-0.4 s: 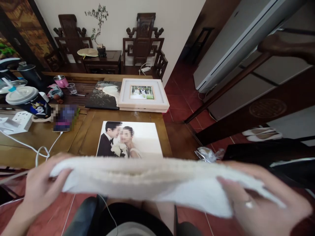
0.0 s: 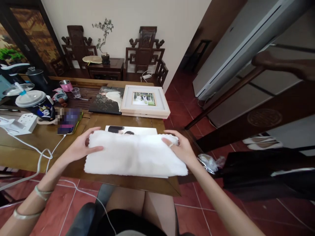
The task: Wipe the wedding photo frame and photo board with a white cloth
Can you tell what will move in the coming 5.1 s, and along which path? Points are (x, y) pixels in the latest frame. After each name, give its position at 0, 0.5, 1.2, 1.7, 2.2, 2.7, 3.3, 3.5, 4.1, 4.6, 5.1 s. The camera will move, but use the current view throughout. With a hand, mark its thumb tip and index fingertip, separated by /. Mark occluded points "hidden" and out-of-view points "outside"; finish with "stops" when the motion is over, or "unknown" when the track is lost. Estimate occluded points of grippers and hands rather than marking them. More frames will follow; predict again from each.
white cloth: (135, 154) (134, 154) (139, 156) (128, 159) (135, 159) (141, 141) (139, 162) (137, 165) (92, 104) (100, 130) (99, 115)
left hand: (102, 144)/(101, 129) (100, 146)/(97, 141) (118, 141)/(125, 139) (128, 144)/(127, 129) (124, 143)/(123, 146) (116, 143)/(114, 142) (105, 152)/(123, 145) (115, 142)/(127, 144) (91, 124)/(92, 119) (103, 141)/(109, 132) (104, 128)/(110, 125)
right hand: (164, 138)/(164, 133) (165, 143)/(166, 136) (165, 147)/(147, 146) (135, 148)/(135, 151) (139, 140)/(149, 143) (161, 147)/(154, 148) (158, 168)/(147, 164) (148, 180)/(136, 179) (158, 141)/(157, 130) (149, 146)/(152, 135) (145, 149)/(144, 145)

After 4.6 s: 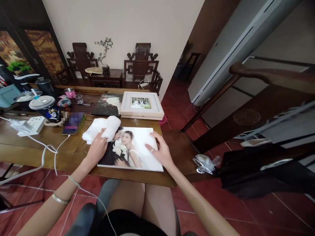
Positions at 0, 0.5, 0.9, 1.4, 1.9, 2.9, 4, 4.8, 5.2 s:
white cloth: (102, 130) (101, 116) (103, 134) (101, 139) (101, 128) (101, 129) (105, 137) (116, 132) (112, 150)
left hand: (105, 140)/(109, 132) (106, 128)/(111, 126) (108, 146)/(113, 147) (108, 150)/(115, 143) (107, 137)/(113, 135) (114, 139)/(114, 133) (116, 150)/(117, 147) (126, 147)/(127, 146) (120, 166)/(124, 163)
right hand: (147, 144)/(149, 134) (142, 146)/(141, 143) (142, 144)/(141, 141) (140, 147)/(139, 140) (138, 145)/(137, 136) (137, 142)/(136, 134) (141, 140)/(139, 134) (141, 140)/(139, 133) (139, 142)/(138, 134)

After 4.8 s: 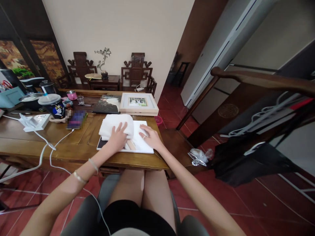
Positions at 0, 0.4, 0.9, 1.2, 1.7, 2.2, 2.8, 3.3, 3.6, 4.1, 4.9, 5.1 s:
white cloth: (117, 127) (114, 141) (103, 128) (102, 139) (103, 122) (106, 142) (106, 123) (108, 138) (105, 121) (106, 146) (118, 136) (123, 144)
left hand: (126, 140)/(127, 139) (122, 155)/(125, 153) (103, 140)/(112, 140) (106, 153)/(110, 153) (106, 130)/(111, 132) (106, 158)/(112, 161) (110, 132)/(114, 134) (114, 148)/(118, 151) (118, 130)/(118, 124) (109, 162)/(114, 165) (123, 152)/(127, 153) (127, 160)/(132, 160)

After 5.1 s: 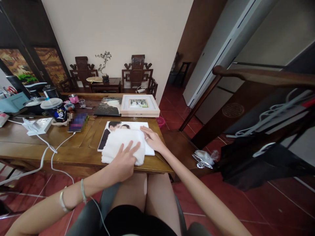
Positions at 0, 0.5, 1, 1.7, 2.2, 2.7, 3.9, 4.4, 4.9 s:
white cloth: (124, 146) (122, 125) (125, 132) (127, 147) (134, 124) (113, 122) (105, 119) (105, 148) (112, 123)
left hand: (128, 162)/(133, 163) (129, 137)/(133, 137) (132, 143)/(136, 143) (135, 162)/(140, 162) (147, 128)/(146, 123) (125, 129)/(125, 123) (116, 128)/(115, 123) (107, 166)/(113, 169) (120, 130)/(122, 130)
right hand: (143, 135)/(137, 129) (143, 135)/(138, 129) (146, 131)/(142, 125) (142, 132)/(138, 130) stops

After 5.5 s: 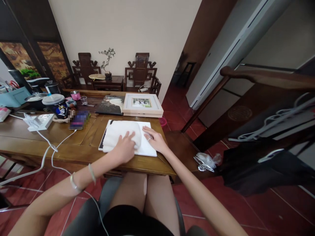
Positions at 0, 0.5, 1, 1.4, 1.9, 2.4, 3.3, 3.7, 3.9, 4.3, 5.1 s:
white cloth: (122, 136) (125, 137) (125, 125) (127, 143) (134, 153) (138, 138) (127, 121) (112, 122) (112, 122) (112, 129) (106, 128)
left hand: (130, 148)/(133, 147) (133, 154)/(136, 154) (134, 133)/(137, 132) (139, 155)/(140, 151) (150, 169)/(151, 162) (149, 157)/(150, 152) (138, 130)/(138, 125) (115, 132)/(121, 131) (116, 132)/(121, 132) (115, 142)/(121, 141) (109, 138)/(115, 139)
right hand: (145, 134)/(140, 130) (145, 135)/(140, 129) (144, 135)/(140, 129) (145, 134)/(140, 129) (146, 135)/(140, 130) (152, 128)/(148, 122) (142, 136)/(140, 130) (141, 136)/(141, 130) (141, 138)/(141, 132) (141, 137)/(142, 130) (139, 138)/(139, 131)

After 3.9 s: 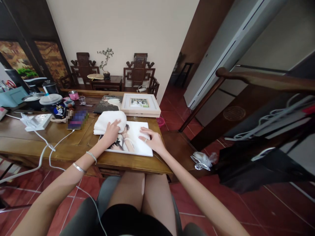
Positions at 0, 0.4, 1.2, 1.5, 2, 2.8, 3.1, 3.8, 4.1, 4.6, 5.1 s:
white cloth: (110, 122) (111, 129) (104, 128) (103, 148) (105, 118) (108, 121) (110, 122) (117, 126) (119, 131) (119, 127) (121, 142)
left hand: (114, 132)/(119, 132) (113, 142)/(120, 141) (108, 138)/(113, 139) (101, 163)/(109, 165) (117, 126)/(117, 120) unknown

